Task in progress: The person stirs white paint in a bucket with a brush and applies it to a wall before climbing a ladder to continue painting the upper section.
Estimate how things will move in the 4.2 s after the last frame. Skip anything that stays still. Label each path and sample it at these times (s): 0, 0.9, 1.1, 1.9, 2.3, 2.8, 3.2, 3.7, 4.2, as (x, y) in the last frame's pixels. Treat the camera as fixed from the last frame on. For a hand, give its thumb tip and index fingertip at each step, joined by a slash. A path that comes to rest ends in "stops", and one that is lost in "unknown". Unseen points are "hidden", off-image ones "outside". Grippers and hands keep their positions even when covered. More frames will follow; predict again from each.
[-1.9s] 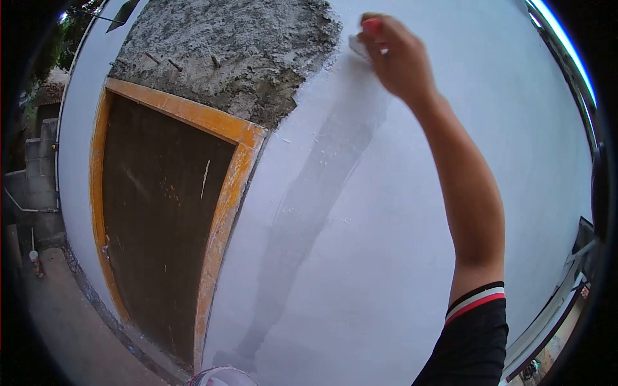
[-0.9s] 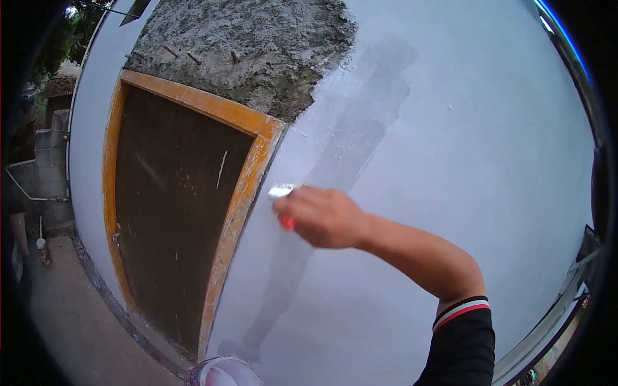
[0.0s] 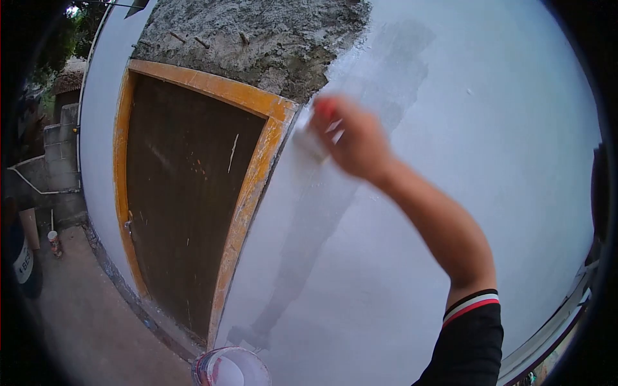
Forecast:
paintbrush with red-tipped handle: (315, 132) (353, 74) (294, 171) (255, 242) (298, 136) (259, 206) (262, 257) (324, 156) (254, 256)
small plastic paint bucket: (232, 371) (250, 362) (250, 366) (232, 378) (230, 382) (225, 382) (217, 381) stops
left hand: outside/(208, 373) (235, 378)/(221, 355) (235, 383)/(222, 361) outside/(199, 370) outside/(200, 375) outside/(193, 377) outside/(187, 377) outside/(189, 377) outside/(182, 378)
right hand: (313, 128)/(312, 113) (346, 72)/(347, 68) (285, 193)/(269, 186) (251, 266)/(246, 260) (295, 147)/(286, 137) (265, 216)/(257, 206) (256, 284)/(252, 278) (318, 176)/(314, 166) (258, 271)/(253, 263)

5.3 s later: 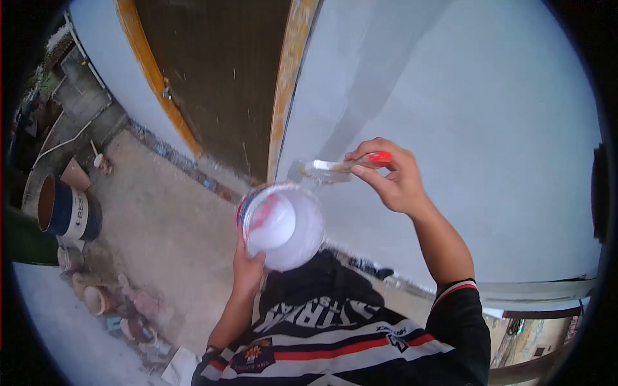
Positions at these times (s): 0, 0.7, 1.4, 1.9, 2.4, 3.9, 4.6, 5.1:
paintbrush with red-tipped handle: (336, 167) (303, 226) (303, 225) (330, 209) (378, 181) (309, 230) (308, 229) (310, 223)
small plastic paint bucket: (281, 226) (304, 224) (308, 224) (297, 225) (294, 227) (299, 229) stops
left hand: (264, 257)/(245, 224) (283, 256)/(266, 218) (285, 253)/(266, 215) (276, 253)/(256, 221) (274, 253)/(259, 224) (279, 256)/(263, 226) (282, 253)/(261, 221) (280, 252)/(266, 222)
right hand: (353, 171)/(354, 158) (307, 232)/(304, 225) (310, 231)/(306, 223) (371, 205)/(370, 195) (445, 184)/(440, 169) (313, 237)/(313, 230) (318, 221)/(321, 216) (314, 231)/(315, 225)

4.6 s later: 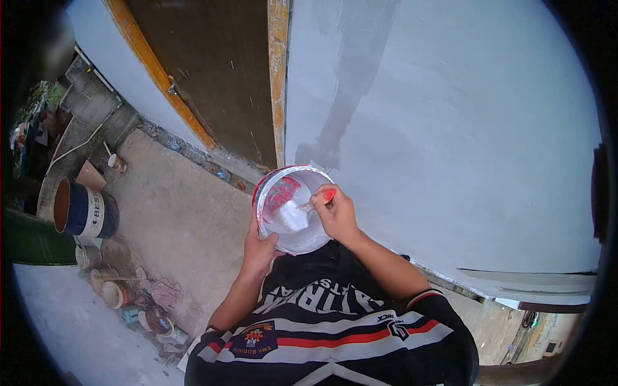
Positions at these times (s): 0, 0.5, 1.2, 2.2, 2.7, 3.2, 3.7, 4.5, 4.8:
paintbrush with red-tipped handle: (301, 210) (302, 205) (299, 208) (293, 193) (314, 72) hidden outside (272, 11) outside
small plastic paint bucket: (295, 209) (296, 208) (294, 207) (279, 205) (278, 193) (280, 210) (252, 217) (246, 221) (250, 216)
left hand: (277, 236)/(257, 205) (275, 235)/(261, 205) (272, 234)/(261, 206) (267, 229)/(251, 201) (266, 222)/(243, 194) (268, 236)/(246, 211) (245, 245)/(222, 221) (241, 249)/(221, 227) (242, 245)/(224, 223)
right hand: (311, 202)/(314, 197) (306, 212)/(307, 207) (306, 214)/(305, 207) (302, 190)/(303, 184) (337, 77)/(340, 66) outside outside (280, 25)/(270, 17) (275, 39)/(264, 25)

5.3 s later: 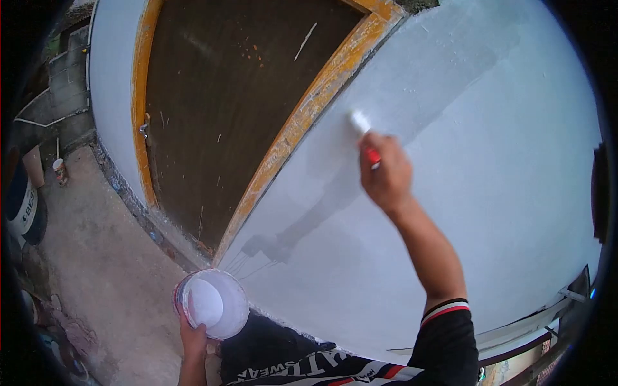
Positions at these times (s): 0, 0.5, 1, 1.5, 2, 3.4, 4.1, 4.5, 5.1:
paintbrush with red-tipped handle: (364, 131) (300, 204) (324, 143) (335, 122) (278, 204) (297, 217) (275, 211) (292, 178) (308, 173)
right hand: (359, 155)/(358, 146) (281, 235)/(279, 224) (289, 182)/(292, 168) (320, 157)/(315, 142) (259, 233)/(260, 226) (281, 244)/(282, 236) (258, 235)/(255, 225) (267, 210)/(265, 198) (279, 207)/(278, 198)

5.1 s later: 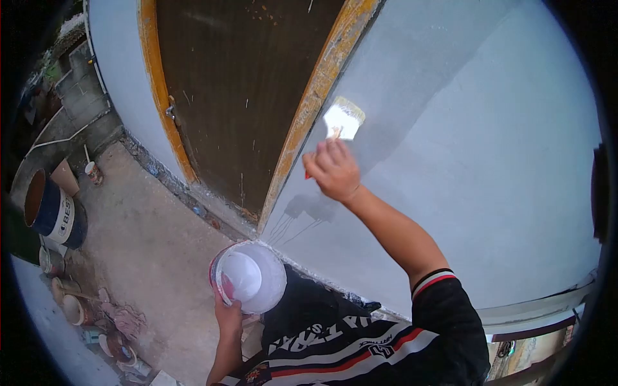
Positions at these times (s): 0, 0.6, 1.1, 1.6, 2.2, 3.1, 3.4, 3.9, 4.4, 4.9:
paintbrush with red-tipped handle: (340, 125) (310, 164) (307, 175) (337, 232) (309, 182) (308, 179) (326, 177) (329, 186) (331, 198) (324, 201)
right hand: (311, 166)/(309, 157) (299, 193)/(293, 181) (296, 205)/(291, 196) (356, 245)/(352, 245) (301, 189)/(299, 190) (300, 186)/(291, 190) (318, 180)/(310, 184) (322, 190)/(314, 194) (322, 201)/(317, 204) (319, 206)/(315, 208)

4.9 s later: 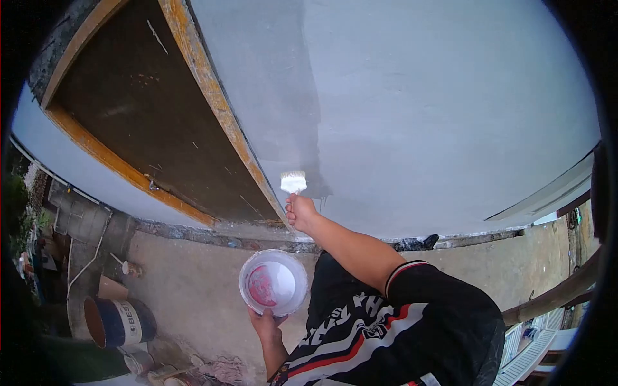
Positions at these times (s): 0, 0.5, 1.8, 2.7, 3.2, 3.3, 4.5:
paintbrush with red-tipped handle: (294, 186) (320, 186) (353, 176) (382, 168) (392, 174) (384, 188) (416, 177)
small plastic paint bucket: (273, 283) (273, 282) (282, 279) (288, 278) (289, 276) stops
left hand: (270, 309)/(254, 296) (270, 309)/(253, 295) (276, 308)/(259, 293) (283, 311)/(265, 295) (282, 307)/(265, 292) stops
right hand: (292, 193)/(289, 197) (318, 194)/(314, 199) (351, 190)/(346, 196) (380, 180)/(374, 187) (391, 190)/(385, 197) (383, 199)/(378, 205) (416, 190)/(411, 197)

